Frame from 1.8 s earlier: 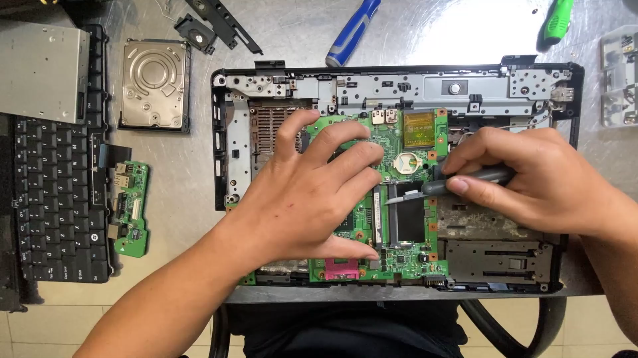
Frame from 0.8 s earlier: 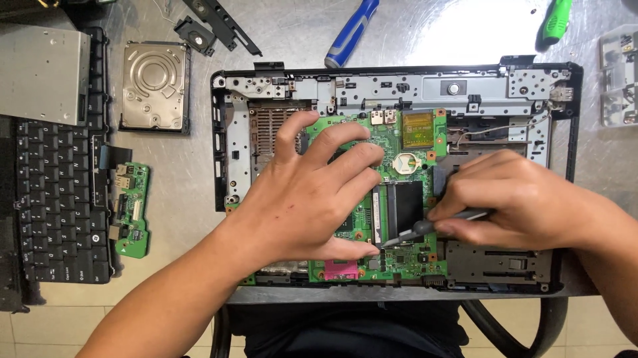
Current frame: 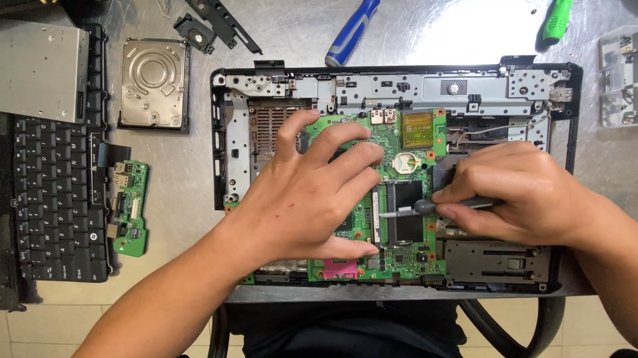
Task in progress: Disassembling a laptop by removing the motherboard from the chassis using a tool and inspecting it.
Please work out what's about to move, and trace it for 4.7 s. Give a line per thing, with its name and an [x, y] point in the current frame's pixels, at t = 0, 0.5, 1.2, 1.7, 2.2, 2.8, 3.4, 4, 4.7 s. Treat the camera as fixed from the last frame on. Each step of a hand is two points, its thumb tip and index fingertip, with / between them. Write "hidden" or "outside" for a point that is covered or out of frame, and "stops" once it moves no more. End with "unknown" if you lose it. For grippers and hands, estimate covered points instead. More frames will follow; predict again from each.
gray-handled blade tool: [444, 205] [447, 199] [444, 181] [443, 185] [443, 187] [449, 191] [588, 67] [559, 33] [526, 60]
left hand: [374, 253]/[361, 177] [374, 254]/[363, 176] [374, 253]/[365, 175] [373, 252]/[362, 176] [373, 253]/[362, 175] [372, 253]/[363, 176] [330, 190]/[317, 96] [333, 215]/[343, 112] [334, 206]/[341, 105]
right hand: [440, 211]/[444, 202] [451, 202]/[455, 195] [445, 187]/[446, 176] [444, 194]/[446, 182] [445, 195]/[445, 184] [456, 203]/[458, 191] [591, 79]/[624, 59] [561, 48]/[565, 16] [524, 65]/outside

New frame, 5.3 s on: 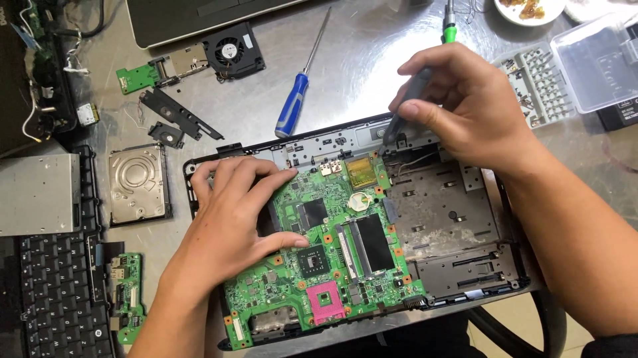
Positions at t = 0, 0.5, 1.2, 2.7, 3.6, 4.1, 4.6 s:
green laptop motherboard: [326, 243] [326, 243] [326, 243] [326, 250] [328, 258] [285, 103] [114, 146]
gray-handled blade tool: [406, 107] [410, 107] [416, 109] [395, 126] [441, 116] [540, 99] [343, 282]
left hand: [309, 251]/[292, 172] [307, 253]/[292, 172] [306, 251]/[291, 173] [316, 257]/[288, 169] [295, 269]/[255, 152] [178, 182]/[29, 124] [277, 233]/[267, 205]
right hand: [400, 110]/[405, 75] [404, 110]/[411, 76] [409, 110]/[432, 68] [380, 103]/[377, 124] [374, 139]/[416, 143] [475, 49]/[525, 107] [301, 223]/[334, 273]

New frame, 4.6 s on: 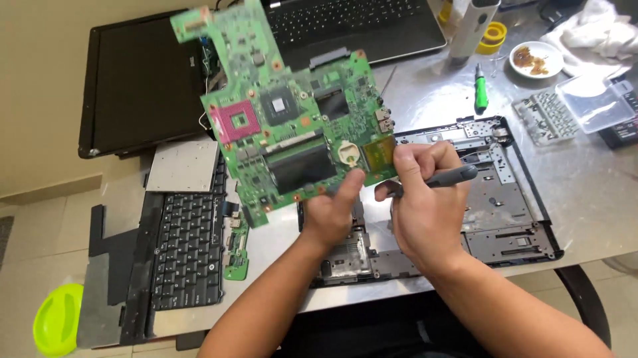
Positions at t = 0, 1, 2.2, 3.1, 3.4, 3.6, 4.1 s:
green laptop motherboard: [294, 114] [302, 105] [309, 111] [316, 115] [319, 113] [316, 112] [322, 107]
gray-handled blade tool: [429, 181] [423, 165] [420, 113] [406, 115] [401, 124] [397, 132] [428, 129]
left hand: [366, 190]/[357, 176] [304, 163]/[337, 164] [315, 165]/[314, 180] [318, 161]/[322, 169] [319, 163]/[329, 166] [315, 161]/[327, 162] [308, 160]/[332, 156]
right hand: [406, 145]/[423, 175] [403, 171]/[433, 149] [381, 105]/[427, 93] [380, 105]/[411, 105] [387, 105]/[402, 110] [397, 104]/[401, 122] [412, 136]/[432, 117]

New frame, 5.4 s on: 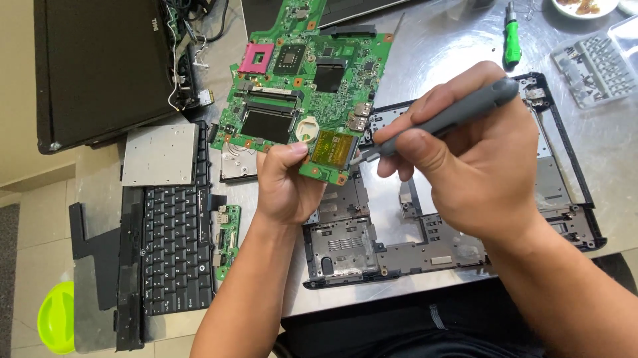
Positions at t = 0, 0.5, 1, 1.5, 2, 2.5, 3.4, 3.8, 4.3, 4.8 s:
green laptop motherboard: [296, 77] [297, 79] [306, 79] [301, 77] [302, 78] [269, 81] [293, 81] stops
gray-handled blade tool: [434, 125] [442, 121] [426, 132] [441, 138] [435, 152] [429, 124] [386, 171] [385, 171] [383, 175] [406, 142]
left hand: [305, 145]/[317, 162] [309, 146]/[307, 172] [296, 150]/[335, 143] [283, 151]/[304, 141] [293, 150]/[327, 143] [311, 154]/[325, 163] [301, 149]/[329, 138] [302, 148]/[329, 137] [300, 147]/[335, 139] [304, 149]/[337, 142]
right hand: [402, 132]/[429, 114] [406, 119]/[440, 107] [449, 101]/[429, 116] [457, 129]/[443, 123] [429, 161]/[433, 136] [432, 142]/[457, 146] [391, 175]/[382, 153] [387, 174]/[382, 154] [383, 179]/[379, 160] [407, 145]/[407, 124]

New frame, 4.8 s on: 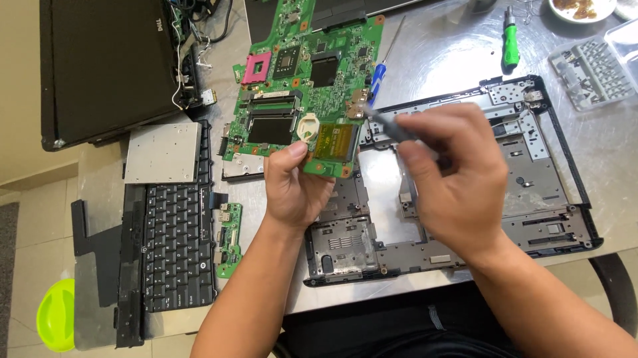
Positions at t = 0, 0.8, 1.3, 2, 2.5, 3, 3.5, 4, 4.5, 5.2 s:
green laptop motherboard: [294, 80] [289, 76] [284, 73] [278, 71] [287, 73] [256, 65] [273, 71] [291, 73] [277, 70] [272, 68]
gray-handled blade tool: [404, 137] [411, 168] [432, 153] [418, 163] [421, 175] [478, 110] [432, 123] [423, 166] [429, 153] [431, 143]
left hand: [305, 145]/[337, 138] [294, 148]/[334, 140] [309, 155]/[314, 177] [327, 153]/[265, 166] [334, 156]/[260, 170] [308, 143]/[253, 152] [307, 147]/[314, 156] [292, 144]/[319, 153] [301, 147]/[303, 136] [316, 149]/[301, 119]
right hand: [405, 140]/[405, 120] [417, 164]/[400, 152] [443, 137]/[426, 129] [419, 147]/[401, 154] [417, 157]/[403, 169] [507, 97]/[446, 116] [433, 133]/[406, 111] [406, 161]/[417, 144] [407, 161]/[433, 138] [414, 153]/[445, 135]

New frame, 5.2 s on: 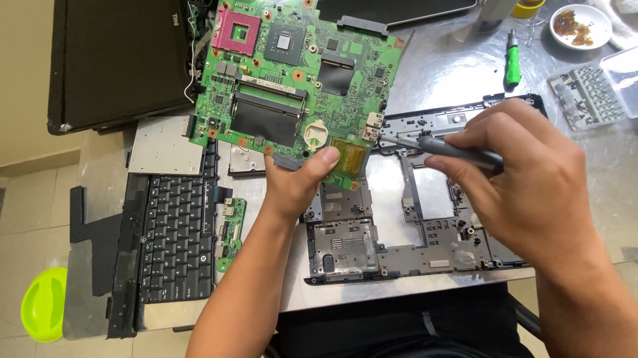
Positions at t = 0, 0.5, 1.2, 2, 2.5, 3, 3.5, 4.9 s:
green laptop motherboard: [295, 70] [297, 69] [306, 72] [304, 71] [306, 71] [296, 70] [307, 75] [318, 76]
gray-handled blade tool: [445, 150] [430, 158] [430, 155] [440, 160] [449, 157] [424, 169] [434, 161] [452, 164]
left hand: [332, 150]/[317, 121] [336, 155]/[276, 151] [343, 157]/[327, 158] [317, 151]/[311, 147] [322, 150]/[314, 115] [315, 149]/[336, 145] [318, 148]/[354, 127] [347, 161]/[340, 151]
right hand: [428, 159]/[459, 144] [413, 177]/[437, 156] [417, 164]/[438, 156] [438, 161]/[436, 161] [432, 161]/[453, 147] [416, 173]/[423, 164] [427, 159]/[435, 159] [445, 173]/[467, 160]

